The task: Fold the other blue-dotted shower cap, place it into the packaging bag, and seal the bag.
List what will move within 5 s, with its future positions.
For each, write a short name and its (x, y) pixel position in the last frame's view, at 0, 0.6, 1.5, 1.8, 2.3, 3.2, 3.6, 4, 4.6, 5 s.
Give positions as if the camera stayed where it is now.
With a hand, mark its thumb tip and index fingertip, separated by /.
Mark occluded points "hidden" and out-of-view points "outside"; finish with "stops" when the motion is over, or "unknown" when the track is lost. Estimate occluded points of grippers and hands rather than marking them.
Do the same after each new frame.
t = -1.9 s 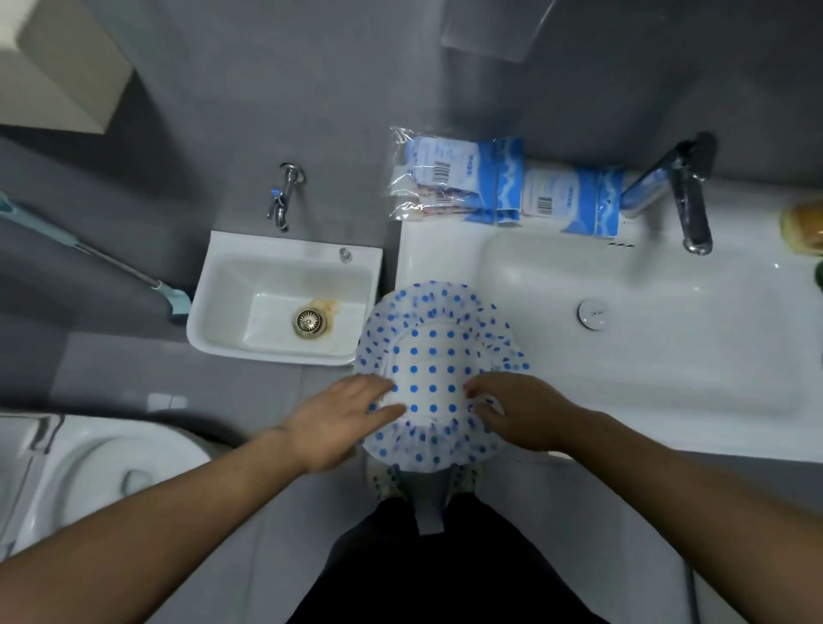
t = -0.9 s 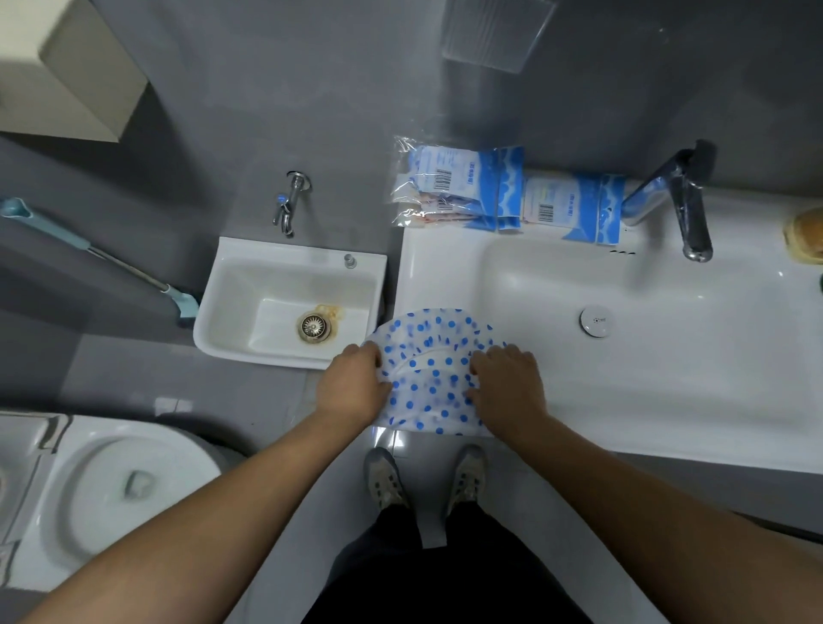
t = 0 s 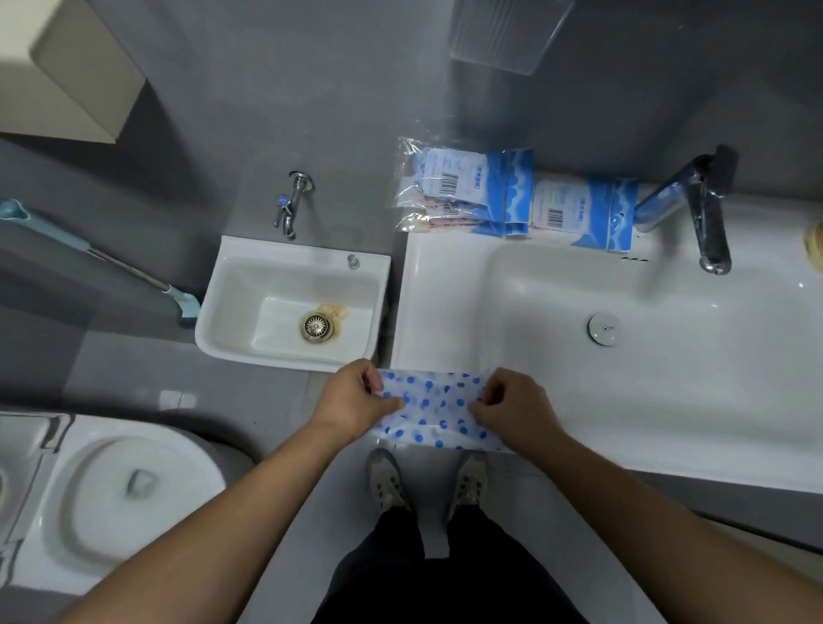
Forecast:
blue-dotted shower cap: (435, 409) (432, 412) (477, 420) (440, 413) (428, 420) (540, 342) (656, 282) (669, 273) (667, 270) (625, 272)
clear and blue plastic packaging bag: (584, 212) (584, 212) (584, 212) (584, 212) (584, 212) (584, 212) (584, 212) (592, 222) (596, 329) (560, 340)
left hand: (404, 403)/(378, 393) (406, 411)/(365, 381) (421, 401)/(444, 391) (427, 380)/(456, 396) (404, 352)/(419, 375) (486, 313)/(504, 306) (571, 233)/(570, 225) (564, 258)/(573, 255) (546, 289)/(566, 252) (464, 225)/(484, 176)
right hand: (472, 407)/(487, 408) (422, 388)/(421, 409) (490, 365)/(511, 366) (481, 350)/(454, 398) (472, 354)/(440, 389) (569, 349)/(542, 340) (677, 285)/(660, 277) (684, 275)/(668, 261) (663, 277)/(669, 261) (628, 276)/(631, 270)

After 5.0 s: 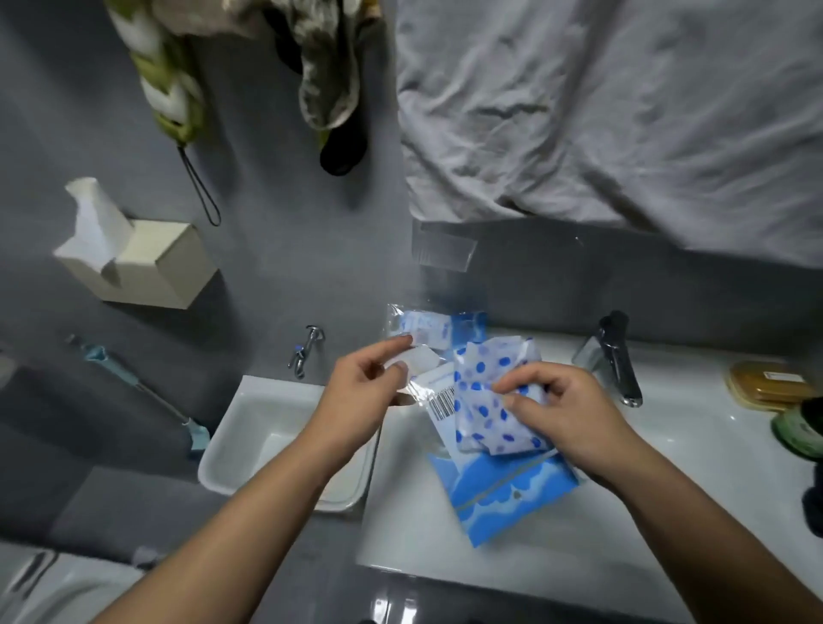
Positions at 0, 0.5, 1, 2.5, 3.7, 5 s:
blue-dotted shower cap: (496, 395) (500, 426) (509, 315) (483, 342) (486, 306) (463, 356)
clear and blue plastic packaging bag: (482, 450) (467, 423) (466, 431) (484, 428) (481, 395) (463, 386)
left hand: (402, 365)/(414, 336) (405, 333)/(411, 332) (487, 381)/(495, 354) (483, 383)/(489, 376) (477, 332)/(479, 308) (465, 351)/(454, 284)
right hand: (502, 398)/(495, 393) (510, 426)/(490, 422) (523, 341)/(503, 307) (493, 380)/(471, 344) (508, 309)/(499, 257) (481, 368)/(462, 341)

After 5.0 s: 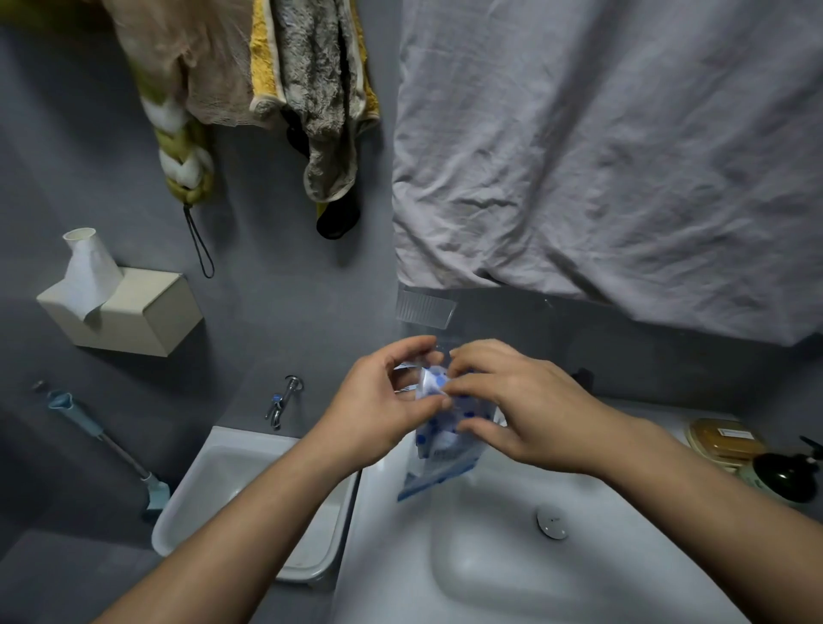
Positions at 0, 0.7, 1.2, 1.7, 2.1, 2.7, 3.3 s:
clear and blue plastic packaging bag: (444, 440) (445, 454) (461, 468) (444, 461) (463, 472) (440, 465) (442, 438)
left hand: (446, 407)/(437, 344) (410, 390)/(415, 347) (408, 365)/(401, 325) (404, 360)/(423, 351) (396, 355)/(423, 344) (408, 396)/(406, 360) (395, 394)/(394, 396)
right hand: (462, 424)/(445, 398) (483, 380)/(487, 347) (483, 363)/(484, 353) (483, 368)/(475, 357) (493, 363)/(490, 347) (464, 391)/(474, 361) (428, 386)/(435, 366)

